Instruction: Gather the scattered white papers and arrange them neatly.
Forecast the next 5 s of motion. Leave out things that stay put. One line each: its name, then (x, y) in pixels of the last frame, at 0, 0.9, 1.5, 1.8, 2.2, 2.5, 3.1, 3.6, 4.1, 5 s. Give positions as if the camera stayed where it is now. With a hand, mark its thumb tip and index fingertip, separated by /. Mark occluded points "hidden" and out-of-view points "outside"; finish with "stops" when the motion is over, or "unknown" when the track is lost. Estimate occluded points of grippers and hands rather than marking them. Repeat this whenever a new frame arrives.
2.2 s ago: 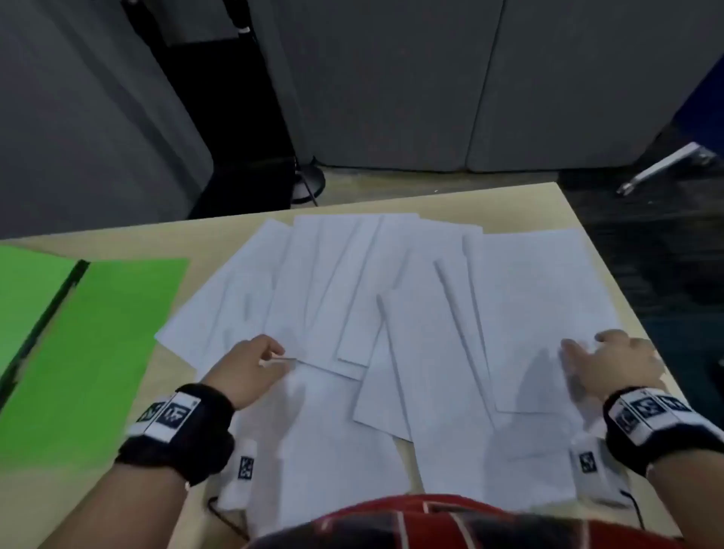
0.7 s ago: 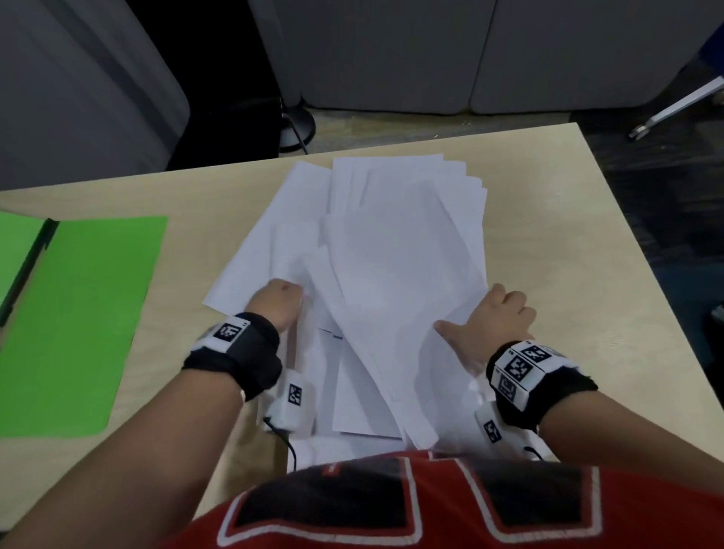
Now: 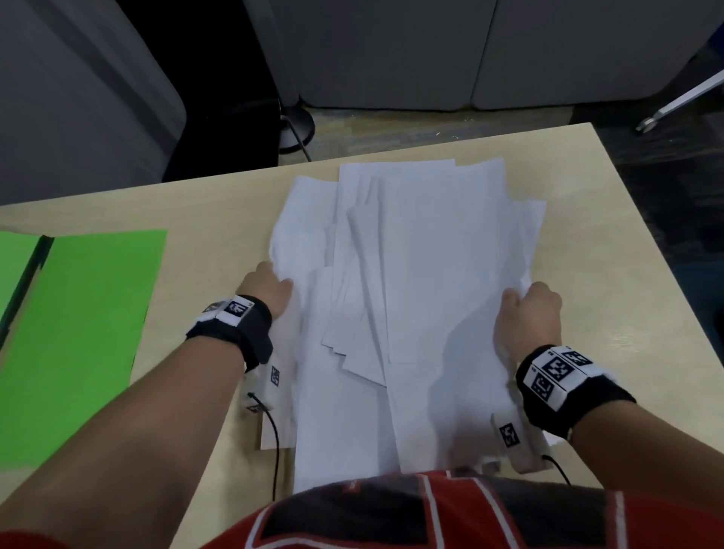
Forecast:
stack of white papers: (402, 317) (418, 308) (434, 203) (480, 134) (466, 192) (441, 262) (440, 304) (429, 311) (433, 344) (432, 346)
left hand: (287, 279)/(268, 273) (365, 319)/(354, 300) (352, 307)/(333, 259) (338, 297)/(333, 281) (358, 346)/(334, 274) (323, 320)/(313, 304) (337, 342)/(319, 257) (360, 352)/(347, 288) (313, 300)/(297, 265) (290, 283)/(243, 256)
right hand: (517, 290)/(526, 296) (455, 306)/(491, 283) (491, 281)/(517, 259) (560, 284)/(657, 268) (539, 311)/(535, 297) (580, 303)/(641, 264) (565, 323)/(592, 247) (507, 327)/(519, 274) (577, 311)/(661, 300) (582, 291)/(672, 287)

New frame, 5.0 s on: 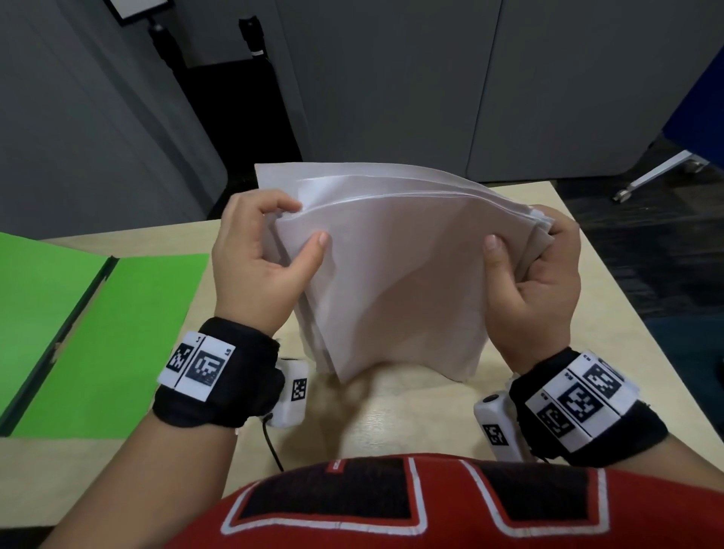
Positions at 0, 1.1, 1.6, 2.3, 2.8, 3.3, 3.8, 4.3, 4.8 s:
stack of white papers: (402, 269) (395, 273) (398, 279) (404, 277) (389, 272) (383, 264) (385, 260) (385, 245) (387, 250)
left hand: (317, 234)/(295, 209) (338, 266)/(322, 233) (305, 191)/(309, 189) (361, 302)/(340, 243) (355, 302)/(348, 264) (350, 296)/(343, 279) (340, 288)/(337, 280) (337, 285)/(330, 272) (315, 266)/(317, 261)
right hand: (493, 240)/(523, 219) (464, 250)/(473, 224) (477, 239)/(504, 195) (443, 272)/(446, 258) (426, 280)/(432, 259) (430, 285)/(427, 268) (443, 266)/(436, 255) (446, 264)/(449, 251) (451, 262)/(495, 222)

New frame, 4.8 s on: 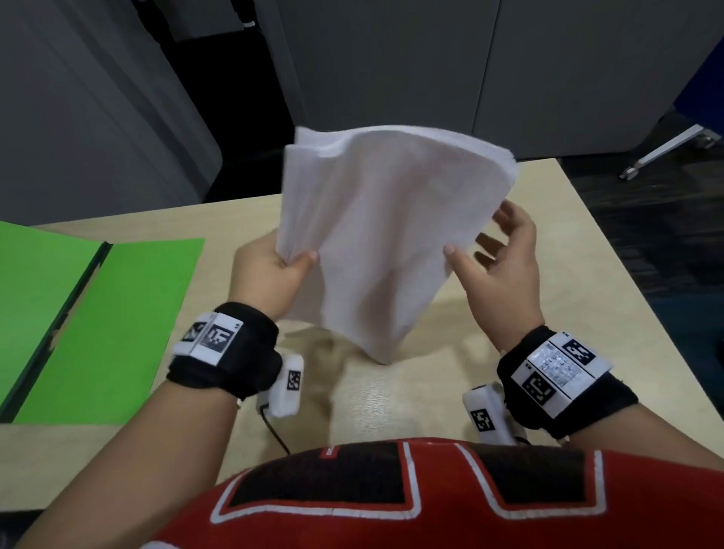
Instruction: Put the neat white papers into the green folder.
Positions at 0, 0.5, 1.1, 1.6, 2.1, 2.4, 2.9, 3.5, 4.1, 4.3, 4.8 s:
stack of white papers: (385, 232) (365, 288) (369, 267) (372, 267) (369, 267) (366, 267) (370, 271) (387, 246) (404, 228) (402, 238) (400, 246)
left hand: (310, 250)/(312, 245) (310, 254)/(316, 223) (267, 264)/(265, 243) (273, 281)/(270, 256) (278, 267)/(258, 252) (287, 276)/(271, 255) (302, 275)/(300, 265) (327, 271)/(317, 263) (288, 204)/(297, 186) (316, 237)/(314, 213) (340, 260)/(336, 222)
right hand: (451, 244)/(498, 201) (432, 270)/(424, 267) (464, 251)/(463, 244) (465, 250)/(480, 225) (455, 256)/(489, 203) (460, 252)/(472, 222) (460, 251)/(460, 224) (467, 232)/(445, 220) (497, 239)/(488, 230) (479, 249)/(468, 240) (471, 237)/(497, 193)

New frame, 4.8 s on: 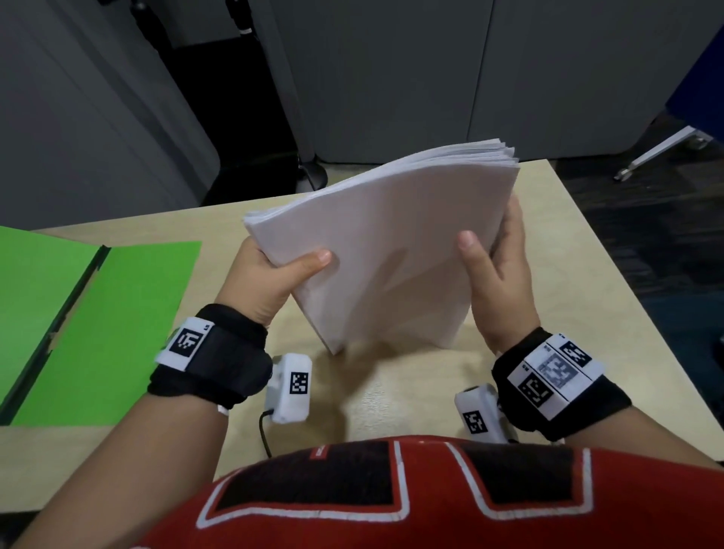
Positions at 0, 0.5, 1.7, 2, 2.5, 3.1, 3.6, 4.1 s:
stack of white papers: (390, 243) (383, 238) (385, 238) (390, 245) (385, 276) (349, 259) (369, 259) (365, 254)
left hand: (331, 257)/(327, 220) (328, 250)/(326, 223) (337, 261)/(335, 243) (336, 252)/(333, 232) (366, 222)/(371, 141) (257, 222)/(262, 207) (260, 265)/(260, 248) (262, 278)/(254, 255)
right hand: (458, 234)/(484, 192) (491, 217)/(432, 221) (421, 251)/(457, 196) (460, 230)/(467, 208) (440, 243)/(417, 210) (438, 274)/(444, 285) (475, 232)/(488, 225) (461, 241)/(471, 227)

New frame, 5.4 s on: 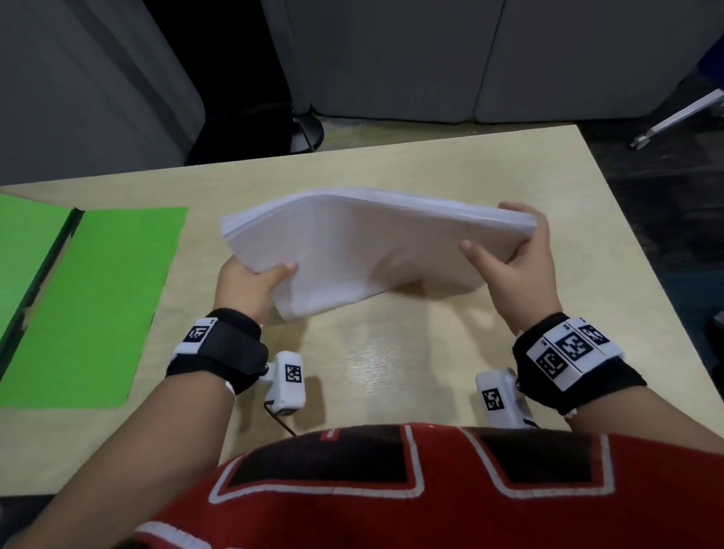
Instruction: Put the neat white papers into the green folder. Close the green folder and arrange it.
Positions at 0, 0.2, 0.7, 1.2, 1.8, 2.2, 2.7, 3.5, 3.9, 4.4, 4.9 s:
stack of white papers: (376, 243) (376, 218) (410, 236) (430, 230) (427, 224) (417, 233) (355, 240) (276, 230) (314, 226) (362, 255) (378, 287)
green folder: (57, 294) (57, 294) (57, 294) (57, 294) (57, 294) (57, 294) (57, 294) (10, 299) (169, 290) (280, 290) (293, 281)
left hand: (297, 265)/(282, 248) (276, 218)/(266, 192) (342, 205)/(350, 187) (345, 207)/(328, 184) (367, 271)/(367, 254) (379, 276)/(357, 246) (282, 248)/(291, 248) (173, 294)/(148, 284) (213, 269)/(215, 266) (273, 289)/(284, 289) (313, 292)/(305, 306)
right hand: (465, 241)/(502, 206) (480, 225)/(560, 174) (469, 235)/(452, 226) (518, 223)/(515, 226) (480, 282)/(469, 249) (472, 277)/(459, 258) (426, 247)/(416, 243) (329, 242)/(314, 241) (362, 238)/(348, 234) (413, 253)/(400, 249) (426, 263)/(419, 264)

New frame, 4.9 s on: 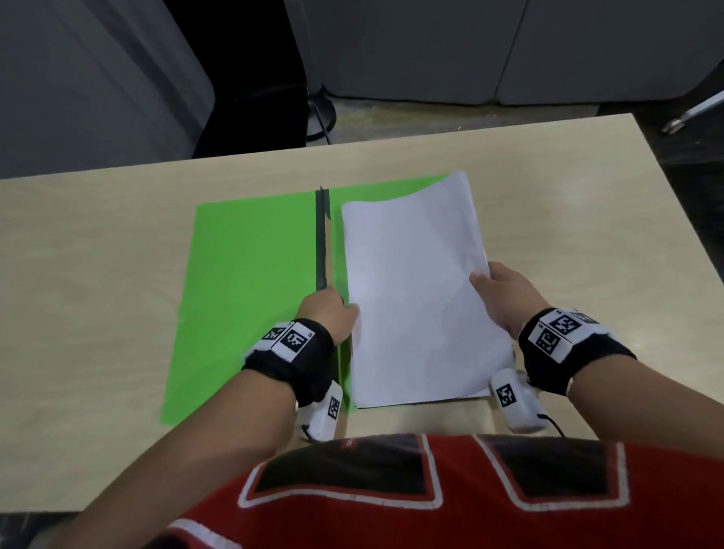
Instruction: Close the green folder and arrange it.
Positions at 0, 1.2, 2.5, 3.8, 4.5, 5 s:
green folder: (328, 289) (328, 289) (330, 296) (316, 320) (424, 300) (423, 291)
left hand: (350, 301)/(342, 316) (342, 305)/(338, 300) (235, 295)/(199, 288) (247, 205)/(208, 178) (404, 195)/(414, 201) (395, 286)/(370, 276)
right hand: (475, 271)/(464, 271) (484, 307)/(490, 325) (394, 323)/(409, 284) (393, 345)/(397, 310) (517, 301)/(501, 308) (507, 299)/(491, 310)

